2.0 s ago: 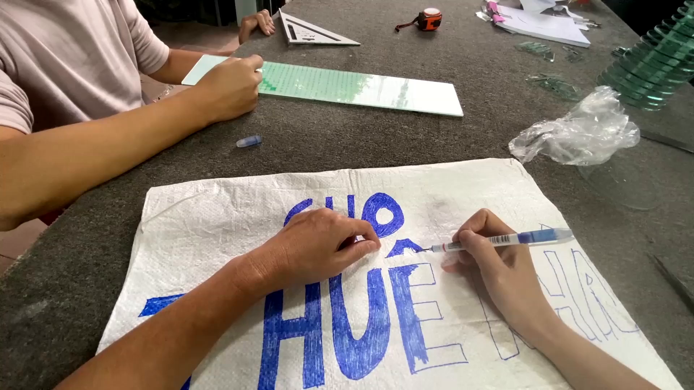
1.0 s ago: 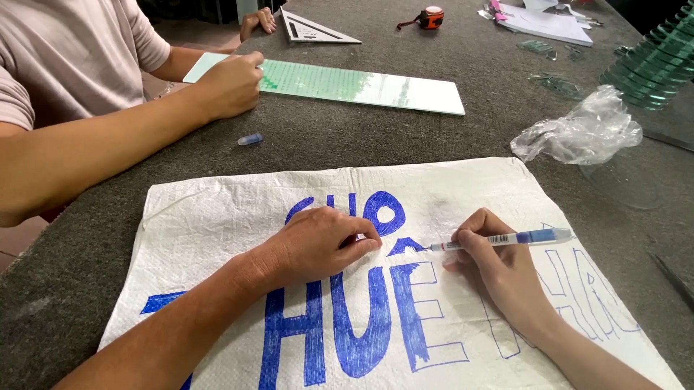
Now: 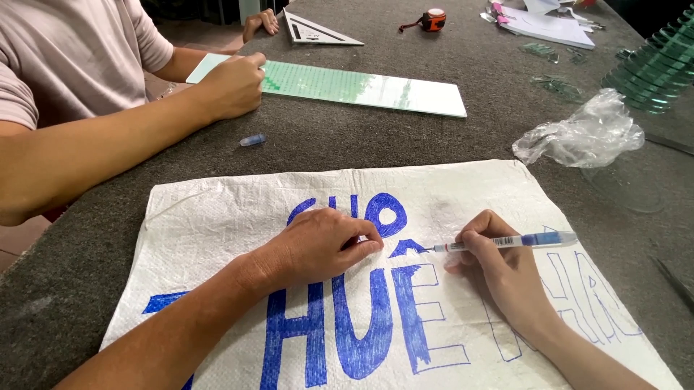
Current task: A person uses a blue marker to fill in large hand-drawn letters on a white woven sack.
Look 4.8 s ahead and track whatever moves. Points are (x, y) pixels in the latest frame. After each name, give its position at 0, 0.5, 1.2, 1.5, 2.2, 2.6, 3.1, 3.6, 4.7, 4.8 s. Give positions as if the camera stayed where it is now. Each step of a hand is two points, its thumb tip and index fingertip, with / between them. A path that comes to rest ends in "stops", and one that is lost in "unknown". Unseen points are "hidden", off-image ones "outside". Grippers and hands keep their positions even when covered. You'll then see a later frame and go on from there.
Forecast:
blue and white marker pen: (499, 243) (499, 242) (495, 243) (494, 243) (494, 243) (498, 242) (501, 242) (499, 243) (502, 247) (513, 258)
right hand: (463, 233)/(460, 246) (464, 233)/(461, 247) (458, 235)/(458, 248) (458, 233)/(457, 246) (456, 233)/(456, 245) (463, 232)/(461, 246) (462, 231)/(461, 247) (459, 229)/(446, 243) (466, 234)/(456, 245) (479, 241)/(469, 256)

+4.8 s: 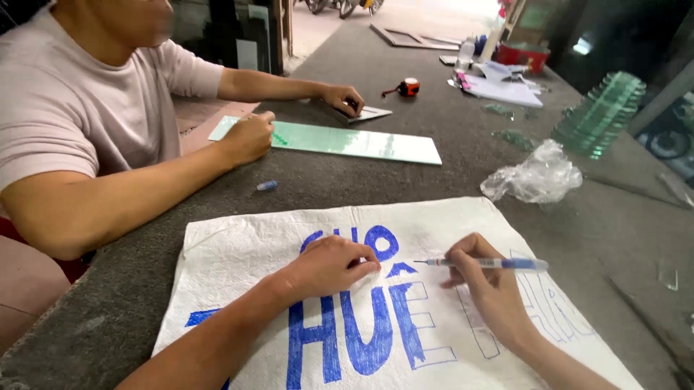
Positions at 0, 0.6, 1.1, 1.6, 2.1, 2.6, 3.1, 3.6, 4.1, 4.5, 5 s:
blue and white marker pen: (480, 263) (469, 302) (468, 301) (467, 303) (474, 297) (475, 304) (469, 313) stops
right hand: (452, 251)/(446, 265) (436, 288)/(431, 293) (436, 287)/(439, 294) (436, 289)/(437, 296) (443, 284)/(436, 285) (443, 291)/(436, 293) (438, 303)/(431, 305) (436, 299)/(430, 305) (430, 303)/(425, 306) (431, 303)/(425, 305) (436, 296)/(428, 303)

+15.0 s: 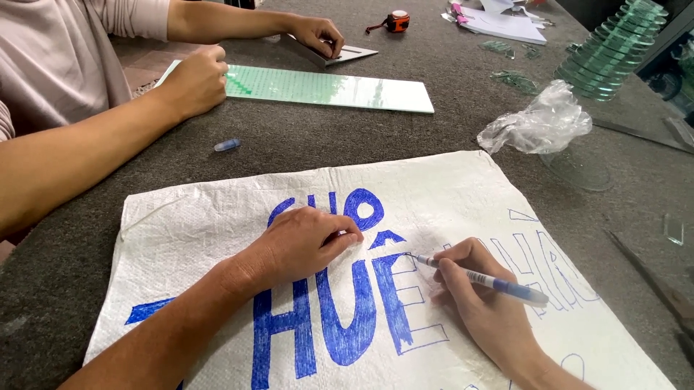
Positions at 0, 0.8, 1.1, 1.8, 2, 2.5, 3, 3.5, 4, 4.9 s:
blue and white marker pen: (477, 277) (474, 279) (474, 280) (472, 279) (471, 280) (470, 280) (472, 281) (472, 283) (472, 285) (468, 288)
right hand: (441, 261)/(436, 270) (437, 264)/(433, 273) (436, 265)/(434, 274) (434, 265)/(430, 273) (435, 265)/(430, 273) (434, 265)/(430, 274) (436, 267)/(431, 275) (434, 268)/(428, 277) (431, 270)/(424, 280) (430, 273)/(424, 285)

